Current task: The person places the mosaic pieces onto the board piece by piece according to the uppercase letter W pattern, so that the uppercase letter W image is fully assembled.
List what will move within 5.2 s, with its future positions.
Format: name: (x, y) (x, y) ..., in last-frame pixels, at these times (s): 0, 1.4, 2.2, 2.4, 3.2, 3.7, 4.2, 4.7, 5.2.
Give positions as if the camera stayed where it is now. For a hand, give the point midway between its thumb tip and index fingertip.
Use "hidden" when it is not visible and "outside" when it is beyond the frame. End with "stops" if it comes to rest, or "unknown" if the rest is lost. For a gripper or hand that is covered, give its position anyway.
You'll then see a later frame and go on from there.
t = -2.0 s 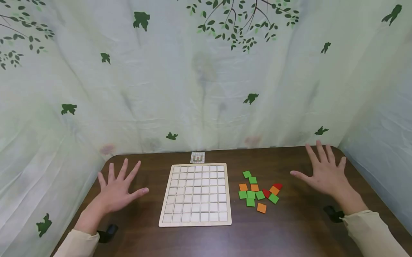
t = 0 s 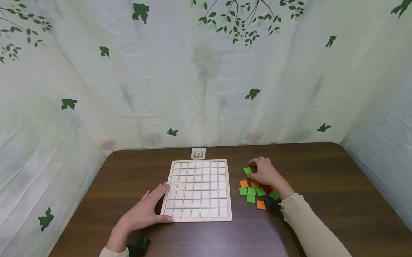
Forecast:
green square tile: (248, 171) (235, 168) (221, 174) (218, 174) (214, 177) stops
right hand: (242, 170) (230, 169) (215, 175) (213, 176) (209, 178) (209, 178) (211, 176) (229, 175) (255, 178)

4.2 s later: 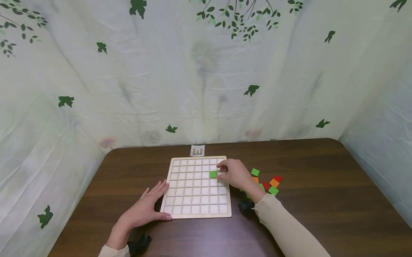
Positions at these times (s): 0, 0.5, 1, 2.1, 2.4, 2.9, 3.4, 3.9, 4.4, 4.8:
orange square tile: (274, 183) (274, 183) hidden (274, 183) (274, 183) (269, 176) (260, 176) (245, 178) (232, 179) (225, 180)
right hand: (211, 173) (228, 171) (254, 174) (268, 183) (269, 183) (265, 177) (255, 177) (240, 180) (228, 181) (220, 180)

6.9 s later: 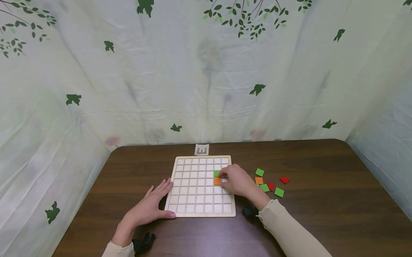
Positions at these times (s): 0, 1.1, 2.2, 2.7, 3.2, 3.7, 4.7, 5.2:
green square tile: (265, 188) (265, 188) (264, 188) (265, 188) (263, 185) (253, 185) (232, 186) (223, 187)
right hand: (214, 181) (245, 176) (258, 189) (258, 190) (257, 186) (247, 186) (227, 187) (218, 188)

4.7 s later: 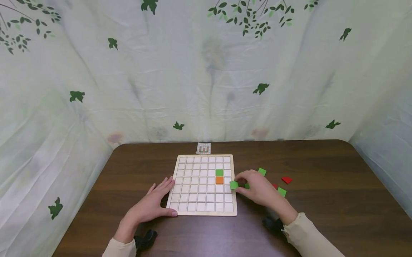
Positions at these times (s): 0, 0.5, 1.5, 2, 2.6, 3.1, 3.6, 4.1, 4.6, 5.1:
green square tile: (234, 185) (225, 185) (220, 188) stops
right hand: (229, 186) (219, 187) (215, 189) (214, 189) (224, 187) (243, 185) (264, 182) (277, 180) stops

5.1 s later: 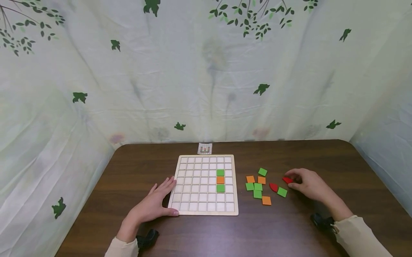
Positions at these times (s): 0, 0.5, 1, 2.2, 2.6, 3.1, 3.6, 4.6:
red quarter-circle tile: (288, 180) (287, 181) (286, 183) (266, 185) (253, 188) (242, 191) (232, 193) (222, 196)
right hand: (280, 181) (279, 183) (277, 183) (256, 186) (245, 189) (234, 192) (224, 195) (214, 198)

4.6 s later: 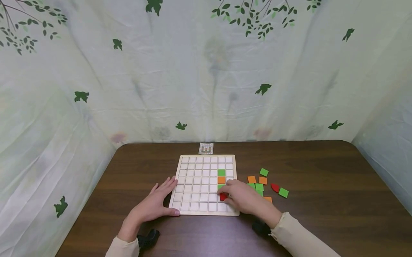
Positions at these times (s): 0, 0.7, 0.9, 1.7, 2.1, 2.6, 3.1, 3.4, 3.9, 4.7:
right hand: (215, 198) (216, 198) (216, 198) (217, 196) (219, 195) (218, 196) (218, 197) (216, 197) (224, 193) (257, 186)

